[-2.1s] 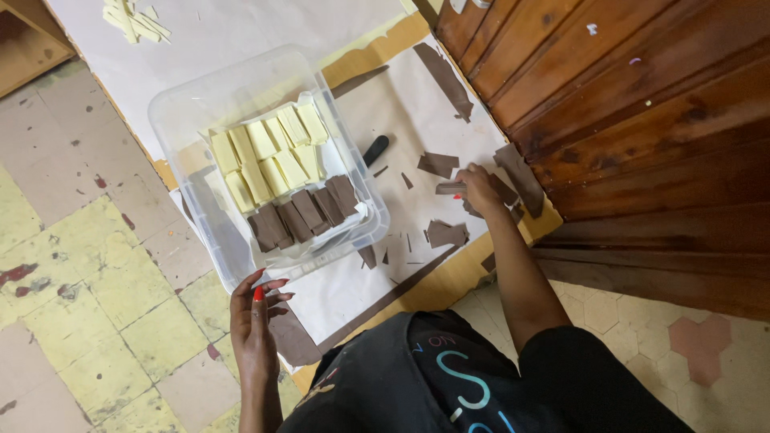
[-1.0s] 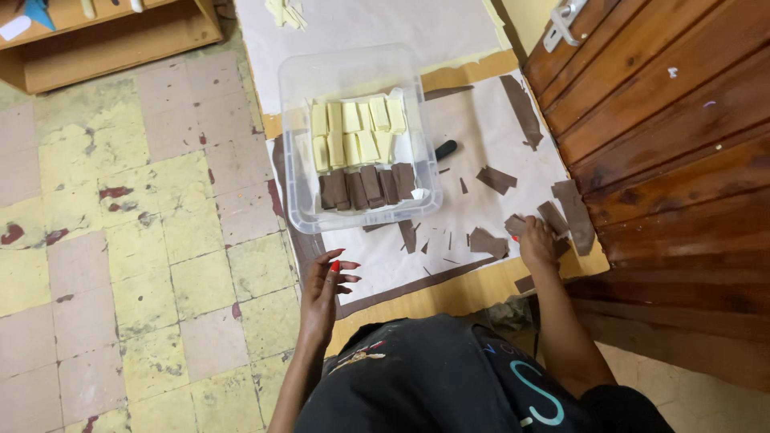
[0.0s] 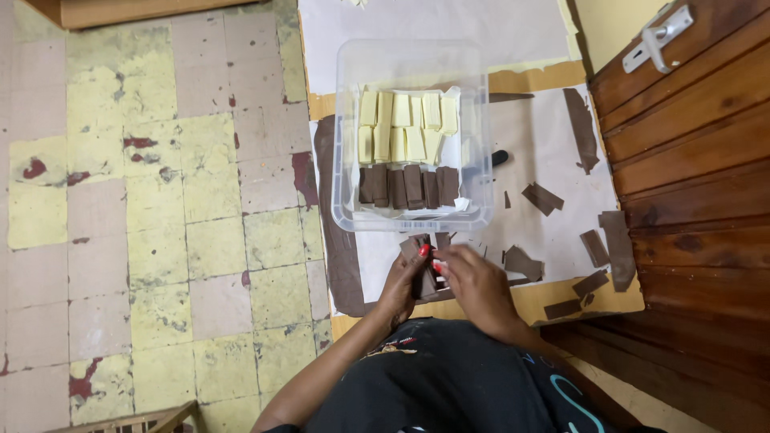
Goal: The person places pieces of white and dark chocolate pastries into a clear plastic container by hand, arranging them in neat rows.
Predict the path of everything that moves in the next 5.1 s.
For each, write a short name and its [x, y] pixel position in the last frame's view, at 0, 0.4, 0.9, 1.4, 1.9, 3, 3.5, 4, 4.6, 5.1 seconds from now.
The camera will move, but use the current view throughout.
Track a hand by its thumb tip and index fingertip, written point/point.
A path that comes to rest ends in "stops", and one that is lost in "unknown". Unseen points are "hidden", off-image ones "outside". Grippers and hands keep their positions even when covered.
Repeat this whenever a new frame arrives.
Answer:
stack of dark chocolate slices: [420, 265] [420, 278] [416, 165] [448, 144] [430, 165] [329, 229] stops
left hand: [428, 248]/[431, 239] [446, 280]/[442, 267] [444, 168]/[431, 166] [466, 149]/[446, 145] [439, 182]/[427, 167] [347, 222]/[337, 215] stops
right hand: [439, 271]/[434, 250] [424, 266]/[412, 238] [482, 211]/[468, 200] [493, 226]/[478, 216] [465, 194]/[455, 186] [433, 187]/[435, 179] [432, 189]/[431, 181] [433, 192]/[434, 183] [453, 173]/[452, 176] [426, 182]/[425, 188]

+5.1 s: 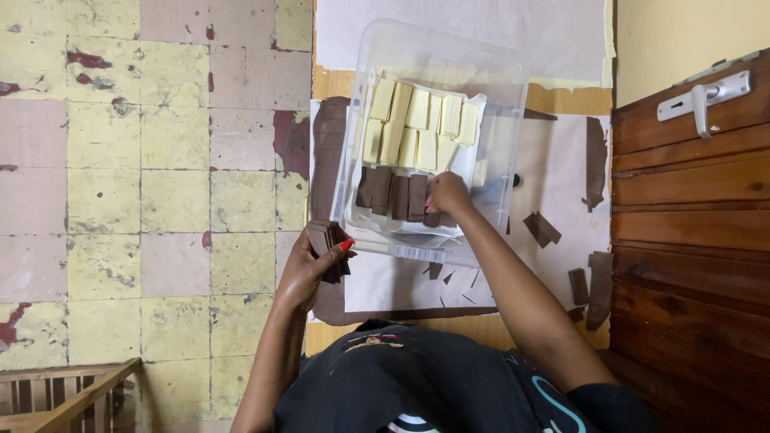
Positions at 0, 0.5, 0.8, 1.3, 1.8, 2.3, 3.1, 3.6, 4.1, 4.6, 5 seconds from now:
stack of dark chocolate slices: [327, 249] [328, 250] [322, 249] [328, 251] [331, 249] [333, 250] [380, 198] [336, 218] [330, 226] [378, 186] [378, 184]
left hand: [350, 243]/[336, 231] [351, 243]/[338, 232] [344, 242]/[331, 231] [351, 243]/[339, 231] [353, 242]/[341, 231] [353, 242]/[342, 229] [376, 183]/[373, 174] [326, 201]/[326, 186] [318, 212]/[320, 200] [387, 177]/[380, 156] [384, 179]/[389, 162]
right hand: [430, 191]/[427, 196] [424, 197]/[422, 205] [447, 182]/[442, 183] [456, 181]/[450, 181] [458, 188]/[457, 192] [430, 203]/[430, 190] [410, 184]/[397, 183] [379, 187]/[370, 176] [381, 192]/[370, 173] [378, 181]/[373, 184] [417, 190]/[407, 179]

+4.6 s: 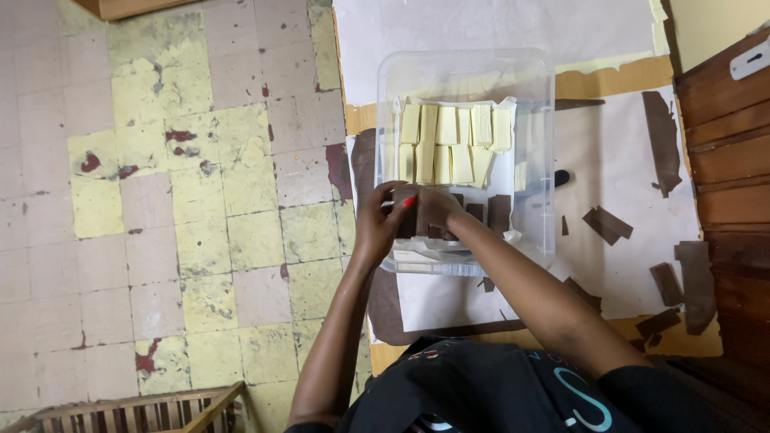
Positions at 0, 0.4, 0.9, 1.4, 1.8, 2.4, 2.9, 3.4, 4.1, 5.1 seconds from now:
thick stack of dark chocolate slices: [608, 225] [608, 225] [608, 225] [583, 225] [653, 253] [648, 277] [570, 286] [561, 285] [523, 324] [492, 338]
left hand: [413, 201]/[405, 182] [420, 199]/[423, 182] [394, 213]/[395, 205] [426, 226]/[431, 211] [389, 294]/[393, 286] [438, 330]/[445, 320] [442, 337]/[455, 330] [435, 338]/[446, 330] [515, 312]/[514, 281] [509, 352]/[505, 323]
right hand: [414, 203]/[411, 206] [451, 206]/[440, 196] [629, 224]/[630, 214] [591, 230]/[600, 222] [644, 261]/[654, 248] [647, 282]/[657, 266] [567, 297]/[576, 280] [555, 294]/[572, 275] [539, 318]/[543, 277] [491, 315]/[479, 305]

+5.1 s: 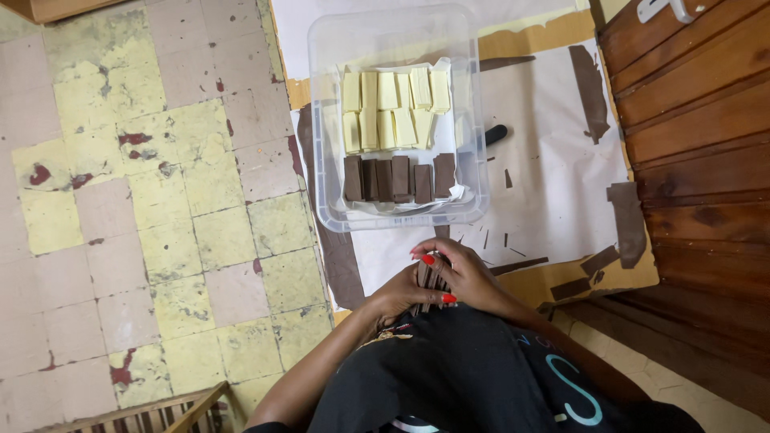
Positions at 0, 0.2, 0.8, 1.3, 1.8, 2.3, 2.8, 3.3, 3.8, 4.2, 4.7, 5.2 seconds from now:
clear plastic container: [397, 118] [397, 118] [397, 118] [397, 118] [397, 118] [397, 118] [398, 114] [390, 103] [390, 109] [392, 115] stops
thick stack of dark chocolate slices: [430, 280] [423, 250] [440, 233] [438, 246] [425, 162] [425, 185] [408, 181] stops
small stack of dark chocolate slices: hidden hidden hidden hidden hidden hidden hidden [404, 211] [402, 229] [394, 266] [390, 243] [440, 171]
left hand: [450, 293]/[448, 271] [444, 265]/[436, 240] [459, 248]/[457, 213] [455, 278]/[428, 232] [358, 229]/[357, 206] [344, 235]/[348, 228] [378, 219]/[386, 224] [360, 195]/[370, 201] [364, 208]/[371, 208] [394, 255]/[391, 240] [361, 235]/[386, 232] [345, 234]/[373, 236]
right hand: [425, 258]/[415, 251] [449, 226]/[438, 207] [464, 228]/[454, 191] [433, 248]/[431, 215] [425, 152]/[423, 135] [421, 175]/[416, 160] [446, 239]/[446, 242] [416, 213]/[416, 198] [412, 234]/[413, 223] [409, 270]/[401, 261] [400, 238]/[387, 218] [437, 155]/[435, 154]

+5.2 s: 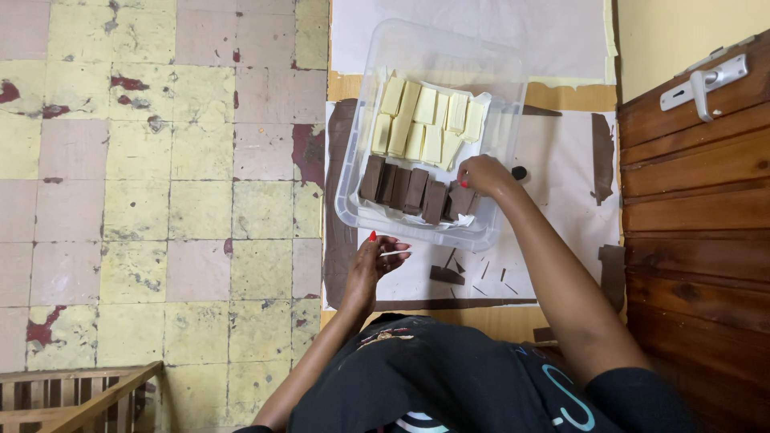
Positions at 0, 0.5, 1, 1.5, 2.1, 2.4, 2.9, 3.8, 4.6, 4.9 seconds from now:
small stack of dark chocolate slices: [462, 196] [454, 205] [451, 206] [453, 201] [453, 201] [452, 202] [449, 205] stops
right hand: [464, 181]/[460, 179] [458, 196]/[450, 196] [459, 193]/[450, 184] [456, 189]/[452, 181] [452, 182]/[452, 182] [453, 174]/[454, 177] [456, 182]/[446, 179] [454, 199]/[455, 194] [449, 197]/[449, 187] [437, 194]/[436, 175]

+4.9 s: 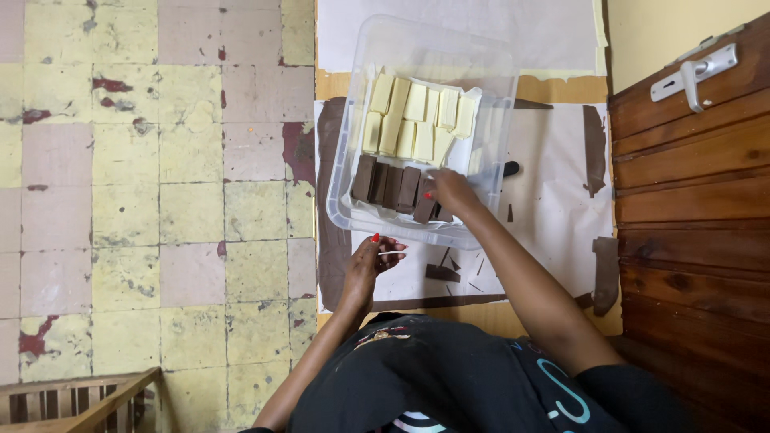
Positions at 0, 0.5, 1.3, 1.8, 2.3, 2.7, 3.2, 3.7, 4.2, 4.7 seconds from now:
small stack of dark chocolate slices: [444, 209] [442, 193] [440, 208] [439, 208] hidden hidden hidden hidden hidden hidden
left hand: [374, 237]/[394, 243] [372, 235]/[391, 241] [371, 233]/[390, 239] [369, 235]/[388, 240] [367, 235]/[384, 239] stops
right hand: [431, 194]/[429, 175] [442, 181]/[435, 176] [429, 186]/[427, 181] [435, 179]/[433, 179] [408, 176]/[409, 176] [417, 184]/[412, 181] [424, 185]/[422, 185] [396, 159]/[396, 163] [389, 167]/[386, 165] [388, 174]/[386, 172]

